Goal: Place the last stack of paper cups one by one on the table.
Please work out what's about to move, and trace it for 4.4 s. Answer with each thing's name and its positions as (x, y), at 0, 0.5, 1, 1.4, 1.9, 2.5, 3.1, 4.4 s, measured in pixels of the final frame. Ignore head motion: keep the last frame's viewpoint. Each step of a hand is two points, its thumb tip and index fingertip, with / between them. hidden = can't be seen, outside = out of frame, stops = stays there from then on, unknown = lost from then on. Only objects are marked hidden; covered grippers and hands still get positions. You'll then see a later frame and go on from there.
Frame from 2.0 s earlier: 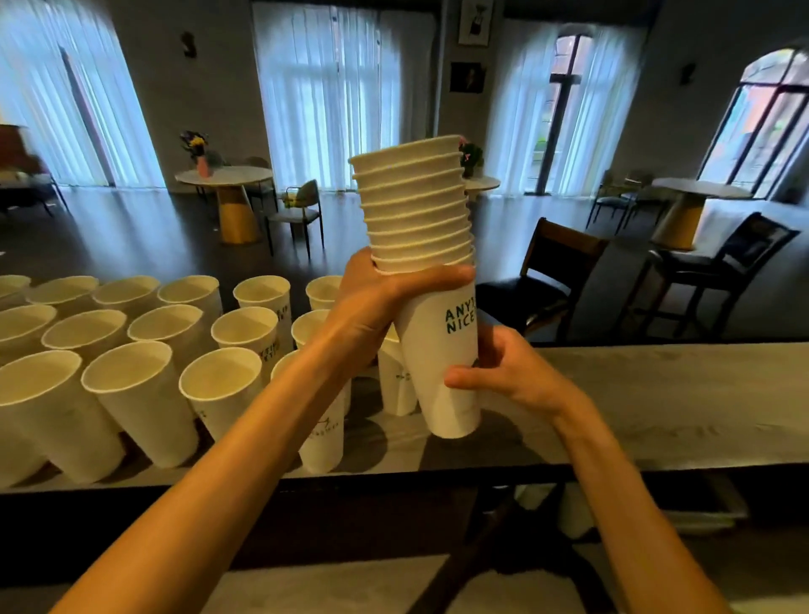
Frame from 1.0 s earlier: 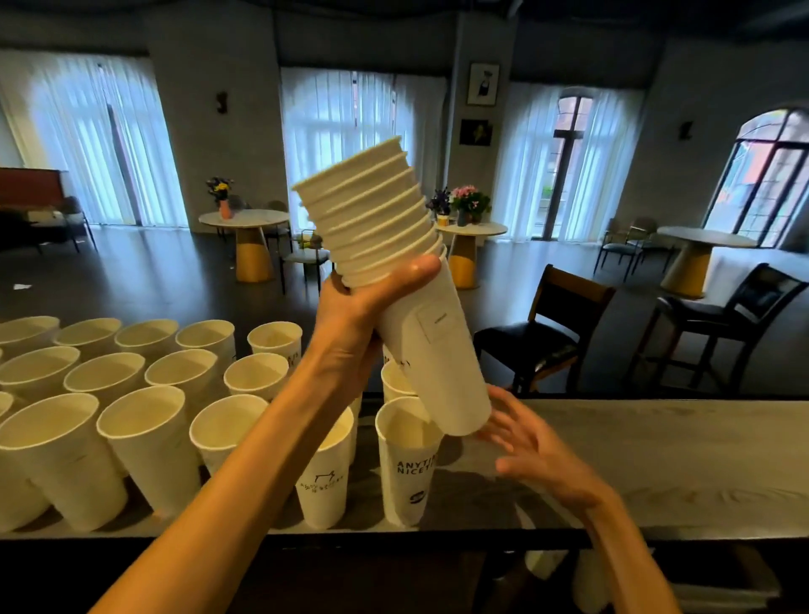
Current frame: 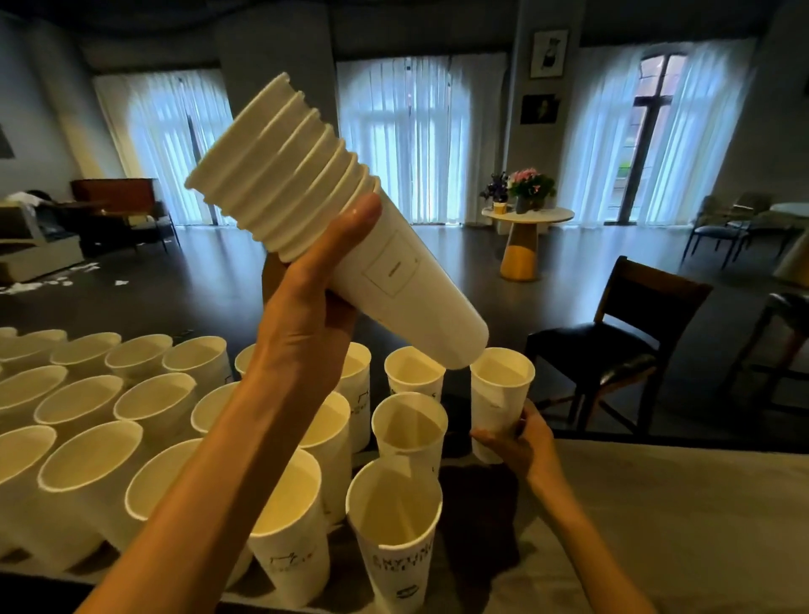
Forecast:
stack of white paper cups: (348, 234) (520, 340) (487, 303) (438, 287) (610, 449) (476, 353) (491, 396) (667, 284)
white paper cup: (498, 403) (534, 384) stops
white paper cup: hidden hidden (540, 476) (511, 468) (601, 461) stops
left hand: (366, 227)/(342, 199) (556, 322)/(515, 275) (534, 301)/(465, 251) (489, 269)/(415, 226) (692, 460)/(629, 375) (557, 336)/(441, 239) (592, 358)/(460, 262) outside/(556, 168)
right hand: (470, 431)/(506, 395) (571, 444)/(566, 359) (504, 493)/(538, 427) (482, 513)/(524, 438) (611, 584)/(636, 488) (485, 598)/(528, 516) outside/(636, 529) (651, 501)/(676, 439)

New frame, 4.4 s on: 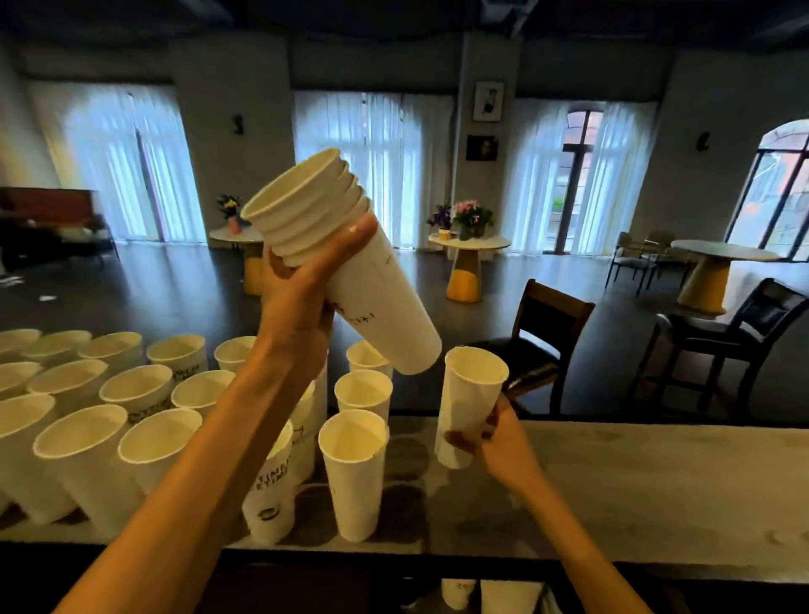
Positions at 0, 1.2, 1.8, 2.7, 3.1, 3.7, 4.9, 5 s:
stack of white paper cups: (348, 266) (452, 337) (386, 291) (464, 349) (416, 318) (516, 361) (509, 356) (532, 381)
white paper cup: (466, 405) (438, 356) stops
white paper cup: hidden hidden (430, 422) (463, 398) stops
white paper cup: hidden hidden hidden (475, 446) (432, 485) stops
left hand: (369, 227)/(317, 204) (470, 303)/(445, 277) (408, 264)/(362, 235) (505, 352)/(471, 299) (433, 279)/(397, 240) (541, 319)/(520, 291) (527, 311)/(495, 286) (557, 338)/(526, 310)
right hand: (447, 436)/(474, 395) (459, 393)/(458, 351) (403, 459)/(429, 411) (431, 476)/(477, 412) (401, 517)/(439, 457) (511, 430)/(522, 373) (531, 458)/(533, 373) (536, 440)/(536, 376)

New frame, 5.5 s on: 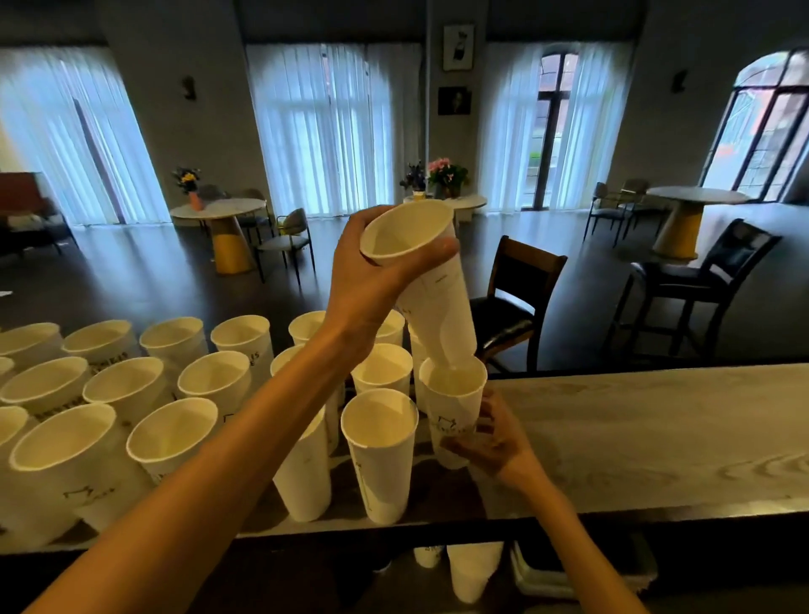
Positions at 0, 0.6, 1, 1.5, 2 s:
white paper cup: (451, 411) (450, 375) stops
white paper cup: (427, 285) (486, 370) (495, 448) (470, 457) (467, 456)
left hand: (446, 245)/(400, 209) (516, 344)/(480, 280) (516, 424)/(495, 344) (455, 393)/(439, 348) (434, 385)/(417, 346)
right hand: (439, 441)/(462, 395) (497, 475)/(516, 375) (469, 495)/(493, 431) (447, 504)/(473, 444) (441, 517)/(473, 445)

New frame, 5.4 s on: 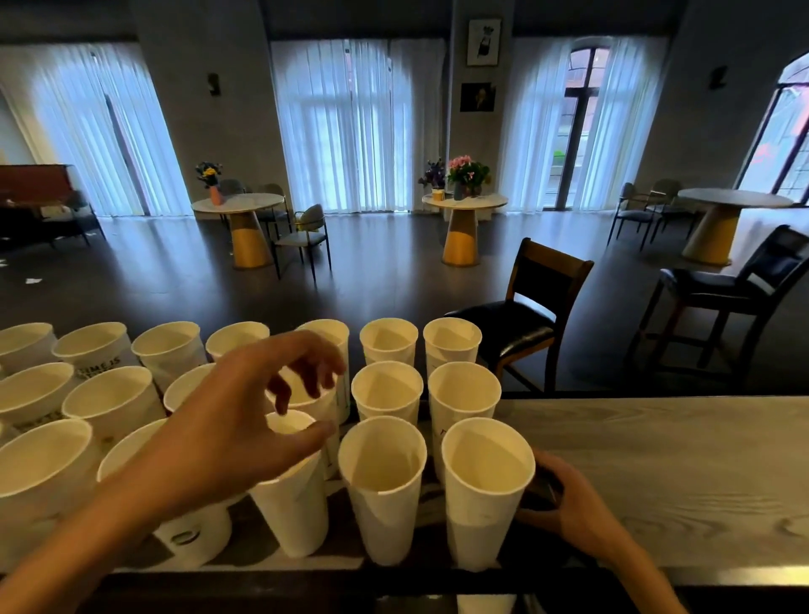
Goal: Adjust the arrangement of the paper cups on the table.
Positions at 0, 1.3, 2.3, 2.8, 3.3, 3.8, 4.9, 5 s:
white paper cup with bold lettering: (177, 513) (177, 513) (173, 496) stops
white paper cup: (483, 494) (480, 475) (510, 484) stops
left hand: (345, 432)/(353, 371) (402, 582)/(372, 536) (200, 568)/(180, 515) (184, 582)/(168, 522) outside (10, 569)/outside outside outside
right hand: (505, 527)/(505, 460) (451, 581)/(506, 504) (242, 555)/(321, 512) (259, 560)/(332, 529) outside/(119, 606) (1, 579)/(121, 534) outside outside

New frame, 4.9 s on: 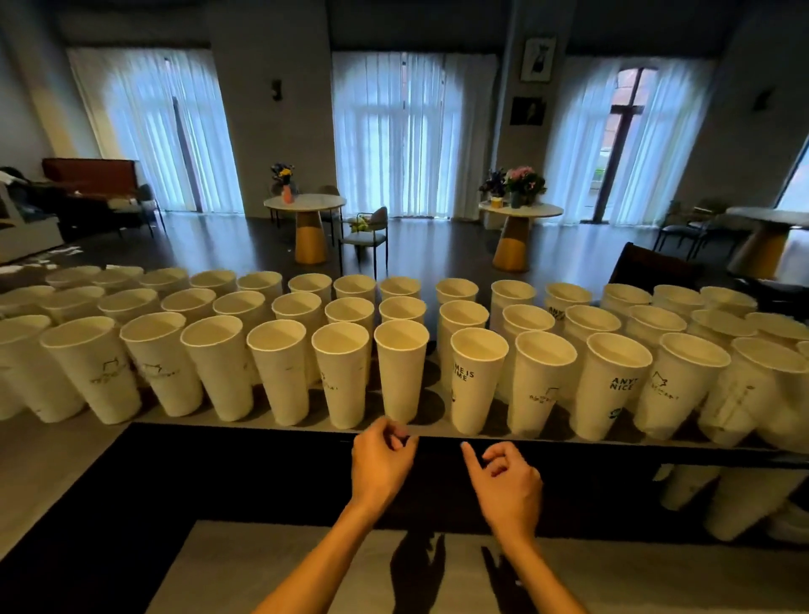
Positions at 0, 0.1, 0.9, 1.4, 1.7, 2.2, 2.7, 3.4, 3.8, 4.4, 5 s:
left hand: (415, 441)/(408, 437) (382, 435)/(368, 430) (365, 411)/(335, 392) (360, 420)/(332, 399) (357, 427)/(333, 406) (353, 433)/(327, 409) (352, 431)/(326, 407) (353, 432)/(326, 406) (353, 433)/(327, 407) (300, 435)/(297, 416) (225, 424)/(207, 399)
right hand: (465, 449)/(482, 463) (422, 438)/(440, 440) (369, 410)/(410, 399) (363, 423)/(401, 412) (378, 429)/(428, 398) (412, 310)/(406, 300) (413, 320)/(409, 316) (401, 324)/(406, 296) (411, 331)/(414, 298) (337, 283)/(347, 266) (237, 427)/(245, 429)

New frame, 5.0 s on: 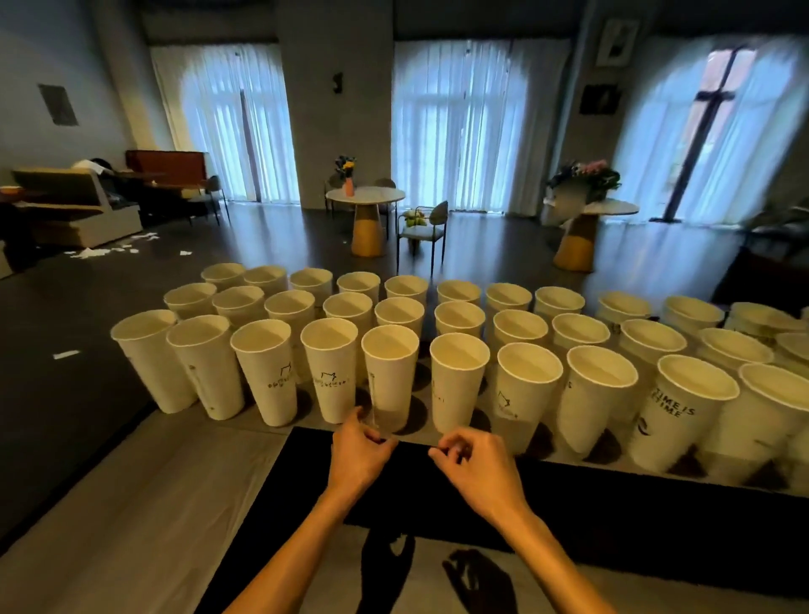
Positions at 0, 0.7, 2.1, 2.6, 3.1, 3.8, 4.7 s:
left hand: (397, 440)/(371, 411) (377, 439)/(368, 412) (276, 423)/(264, 403) (271, 438)/(254, 421) (322, 434)/(311, 421) (350, 427)/(324, 403) (347, 424)/(325, 403)
right hand: (430, 451)/(437, 452) (371, 448)/(376, 445) (313, 413)/(340, 407) (316, 420)/(344, 412) (328, 434)/(355, 417) (362, 434)/(408, 414) (362, 424)/(418, 410)

